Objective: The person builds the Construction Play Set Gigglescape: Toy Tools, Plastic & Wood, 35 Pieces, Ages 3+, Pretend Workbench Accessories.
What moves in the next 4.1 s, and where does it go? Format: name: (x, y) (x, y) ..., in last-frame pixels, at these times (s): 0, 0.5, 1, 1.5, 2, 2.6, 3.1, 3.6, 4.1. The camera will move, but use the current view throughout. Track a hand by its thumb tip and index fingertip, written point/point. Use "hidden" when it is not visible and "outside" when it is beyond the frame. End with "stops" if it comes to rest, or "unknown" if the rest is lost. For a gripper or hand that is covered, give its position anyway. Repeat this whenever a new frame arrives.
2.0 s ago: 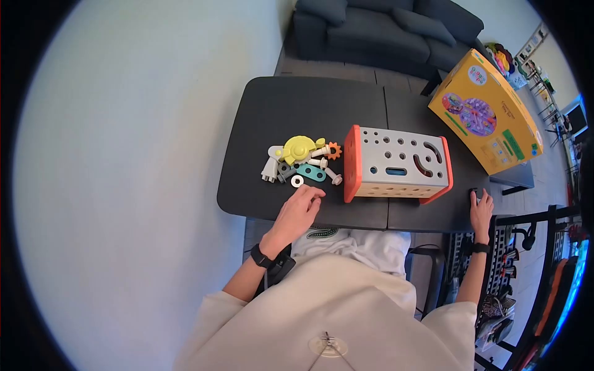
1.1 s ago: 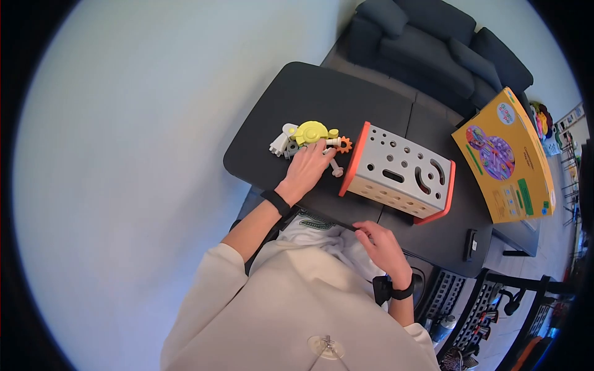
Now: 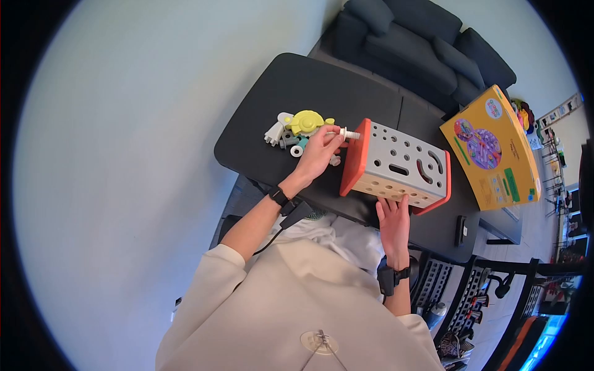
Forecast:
wooden toy toolbox with red ends: (396, 166) (407, 173) (408, 171) (407, 167) (409, 169) (409, 169) (407, 166) (409, 168) (404, 165)
white toy bolt: (349, 134) (359, 135) (361, 142) (363, 149) stops
white toy nut: (296, 151) (296, 151) (296, 151) (303, 159) (310, 167) (369, 192) (379, 169) (374, 156) (373, 156)
left hand: (342, 133)/(342, 129) (355, 135)/(353, 129) (354, 142)/(351, 138) (302, 152)/(303, 140) (309, 171)/(307, 165) (368, 195)/(361, 195) (355, 181)/(350, 168) (351, 183)/(355, 173) (353, 138)/(342, 143)
right hand: (408, 194)/(394, 184) (421, 192)/(404, 183) (424, 170)/(411, 169) (427, 159)/(414, 157) (396, 202)/(387, 201) (371, 205)/(377, 190) (383, 174)/(386, 166) (381, 158)/(380, 150) (378, 155)/(378, 146)

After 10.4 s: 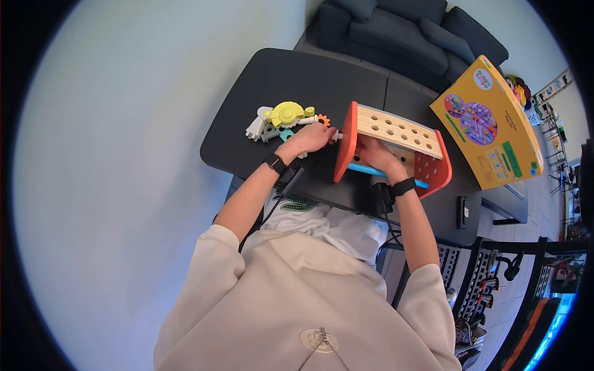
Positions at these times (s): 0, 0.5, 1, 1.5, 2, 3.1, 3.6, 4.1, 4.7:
left hand: (335, 128)/(329, 139) (336, 127)/(330, 139) (333, 127)/(328, 137) (338, 128)/(333, 139) (338, 127)/(331, 141) (338, 126)/(334, 133) (339, 127)/(336, 135) (338, 124)/(334, 125) (339, 132)/(334, 136)

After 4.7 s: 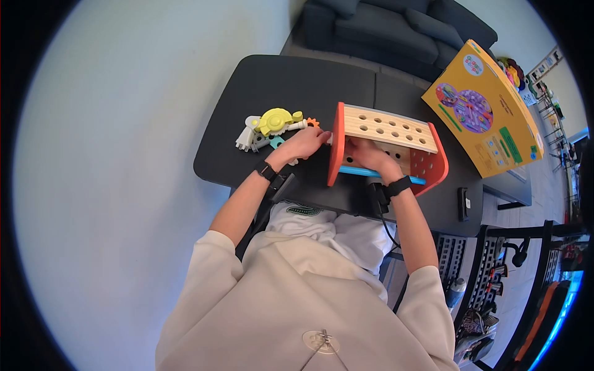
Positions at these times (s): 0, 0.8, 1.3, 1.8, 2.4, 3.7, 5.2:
wooden toy toolbox with red ends: (386, 146) (386, 146) (386, 146) (382, 149) (380, 136) (374, 143) (371, 137)
white toy bolt: (329, 139) (329, 139) (329, 141) (374, 72) stops
gray toy bolt: (260, 144) (260, 144) (260, 144) (260, 144) (260, 144) hidden (387, 174)
left hand: (329, 134)/(324, 139) (331, 133)/(326, 140) (331, 133)/(327, 134) (326, 130)/(329, 127) (325, 153)/(327, 111) (277, 162)/(275, 153) (315, 174)/(306, 150)
right hand: (343, 142)/(339, 137) (341, 141)/(338, 137) (342, 141)/(338, 136) (435, 151)/(434, 144) (429, 166)/(428, 150) (395, 208)/(397, 196) (390, 186)/(396, 177)

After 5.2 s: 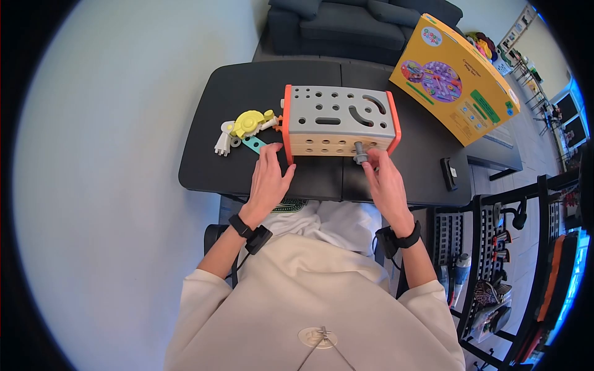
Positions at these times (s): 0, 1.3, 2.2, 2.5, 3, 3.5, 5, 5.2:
wooden toy toolbox with red ends: (340, 122) (339, 104) (347, 116) (341, 117) (347, 118) (344, 120) (346, 125) (345, 126)
gray toy bolt: (360, 153) (384, 126) (384, 126) (379, 127) hidden hidden (363, 137) (363, 137)
gray toy nut: (235, 142) (235, 142) (235, 142) (248, 143) (273, 144) (303, 147) hidden hidden
left hand: (291, 165)/(279, 143) (296, 114)/(288, 104) (368, 110)/(372, 84) (239, 120)/(244, 112) (236, 148)/(235, 142) (305, 151)/(302, 138) (352, 139)/(355, 122) (355, 141)/(357, 123)
right hand: (365, 162)/(369, 153) (373, 138)/(400, 106) (368, 146)/(392, 119) (368, 146)/(390, 120) (371, 148)/(390, 122) (369, 150)/(384, 123) (362, 158)/(374, 130) (362, 159)/(375, 130)

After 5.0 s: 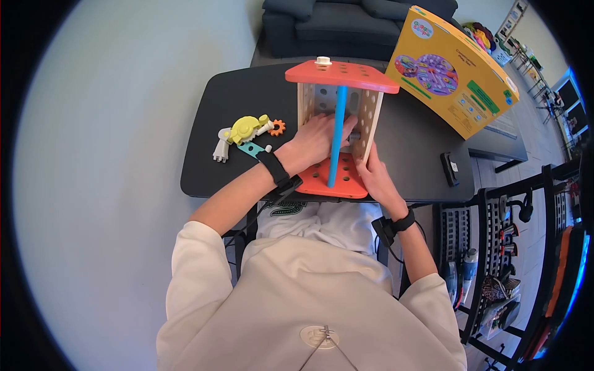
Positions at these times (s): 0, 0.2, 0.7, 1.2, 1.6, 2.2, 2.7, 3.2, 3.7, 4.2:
gray toy bolt: (355, 137) (355, 137) (357, 137) (358, 138) (373, 140) (374, 141) (374, 144) stops
left hand: (345, 140)/(347, 122) (348, 141)/(349, 124) (349, 141)/(344, 128) (346, 139)/(346, 128) (347, 142)/(351, 128) (351, 142)/(352, 129) (350, 147)/(350, 134) stops
right hand: (358, 158)/(369, 129) (357, 159)/(369, 128) (356, 160)/(372, 133) (355, 159)/(375, 132) (354, 160)/(378, 133) (377, 143)/(376, 136) (375, 135)/(374, 148) (372, 139)/(371, 146) (372, 140)/(373, 149) (370, 140)/(372, 154)

